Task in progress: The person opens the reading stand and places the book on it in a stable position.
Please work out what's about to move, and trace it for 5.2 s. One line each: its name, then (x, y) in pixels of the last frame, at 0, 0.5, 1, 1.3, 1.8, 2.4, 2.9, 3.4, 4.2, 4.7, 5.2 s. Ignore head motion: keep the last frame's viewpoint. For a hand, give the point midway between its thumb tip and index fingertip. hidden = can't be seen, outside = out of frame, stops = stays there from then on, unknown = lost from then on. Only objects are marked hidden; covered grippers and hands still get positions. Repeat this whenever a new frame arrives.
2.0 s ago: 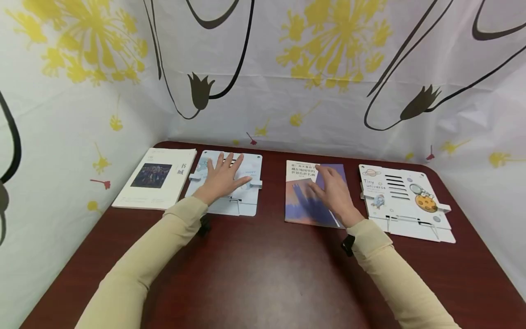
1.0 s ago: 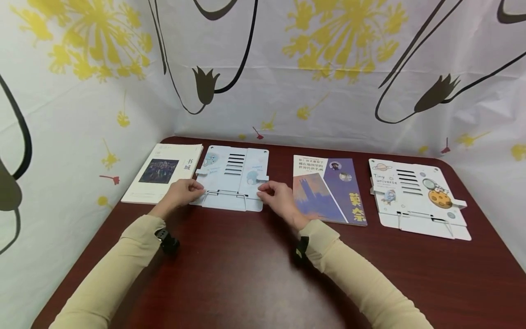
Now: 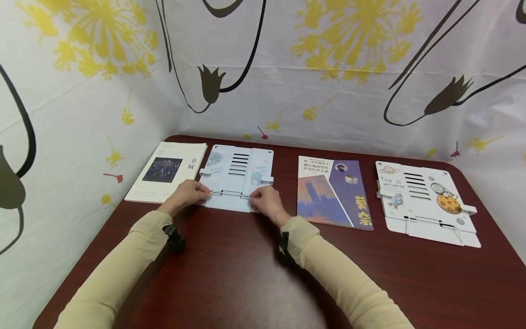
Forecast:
left hand: (214, 196) (213, 196) (213, 196) (213, 196) (213, 196) (213, 197) (211, 199) (210, 202) (212, 196) (206, 168) (206, 161)
right hand: (254, 201) (254, 201) (255, 200) (255, 200) (255, 200) (255, 199) (254, 202) (253, 204) (255, 202) (281, 171) (281, 169)

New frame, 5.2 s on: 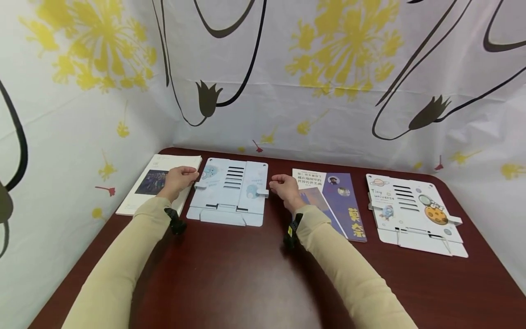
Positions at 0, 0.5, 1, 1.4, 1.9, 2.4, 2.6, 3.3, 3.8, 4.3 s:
left hand: (201, 172) (203, 175) (205, 177) (205, 176) (205, 174) (205, 172) (204, 170) (200, 144) (242, 137) (251, 146)

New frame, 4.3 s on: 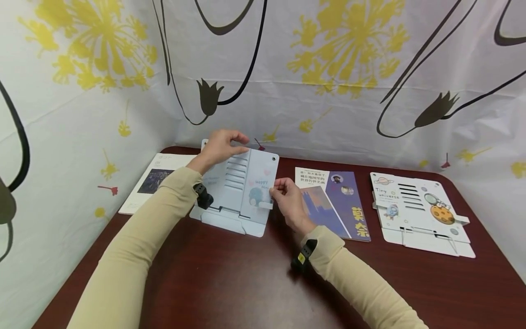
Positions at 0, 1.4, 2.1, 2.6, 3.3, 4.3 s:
light blue reading stand: (234, 186) (235, 191) (233, 194) (231, 197) (226, 203) (215, 208)
left hand: (253, 145) (253, 156) (250, 162) (246, 168) (235, 174) (215, 177)
right hand: (277, 187) (275, 201) (267, 211) (254, 220) (249, 211) (231, 220)

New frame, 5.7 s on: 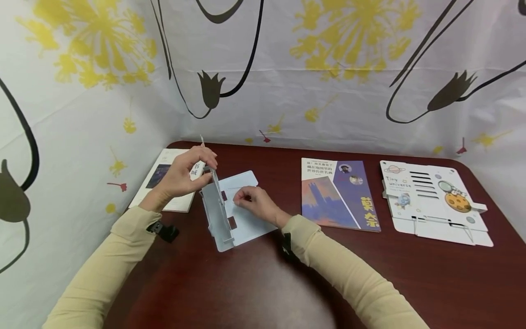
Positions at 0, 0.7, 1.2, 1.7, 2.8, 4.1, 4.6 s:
light blue reading stand: (222, 201) (224, 201) (224, 203) (225, 206) (224, 213) (227, 215) (228, 215)
left hand: (217, 171) (228, 171) (230, 172) (235, 176) (239, 184) (247, 187) (248, 181)
right hand: (239, 202) (242, 199) (241, 202) (241, 205) (237, 214) (239, 214) (243, 219)

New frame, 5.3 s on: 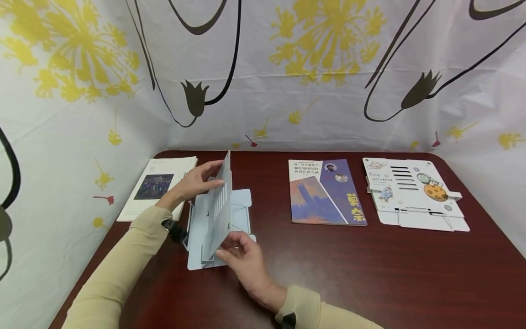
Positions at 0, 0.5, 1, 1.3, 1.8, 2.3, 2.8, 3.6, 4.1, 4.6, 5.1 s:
light blue reading stand: (218, 217) (221, 210) (229, 189) (227, 181) (225, 173) (223, 173) (220, 172) (213, 171) stops
left hand: (227, 171) (223, 172) (209, 166) (201, 169) (198, 171) (199, 169) (198, 169) (141, 180) (138, 187) (138, 188) (135, 183)
right hand: (224, 246) (230, 240) (259, 203) (268, 185) (273, 168) (273, 166) (276, 160) (195, 193) (183, 204) stops

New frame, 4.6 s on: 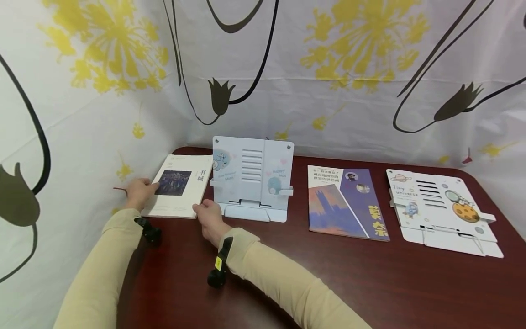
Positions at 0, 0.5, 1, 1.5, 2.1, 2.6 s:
white book with dark cover picture: (178, 185) (177, 184) (167, 183) (172, 188) (216, 162) (242, 139)
left hand: (157, 182) (155, 178) (142, 179) (147, 178) (189, 159) (212, 137)
right hand: (203, 203) (204, 204) (199, 196) (203, 182) (251, 156) (280, 137)

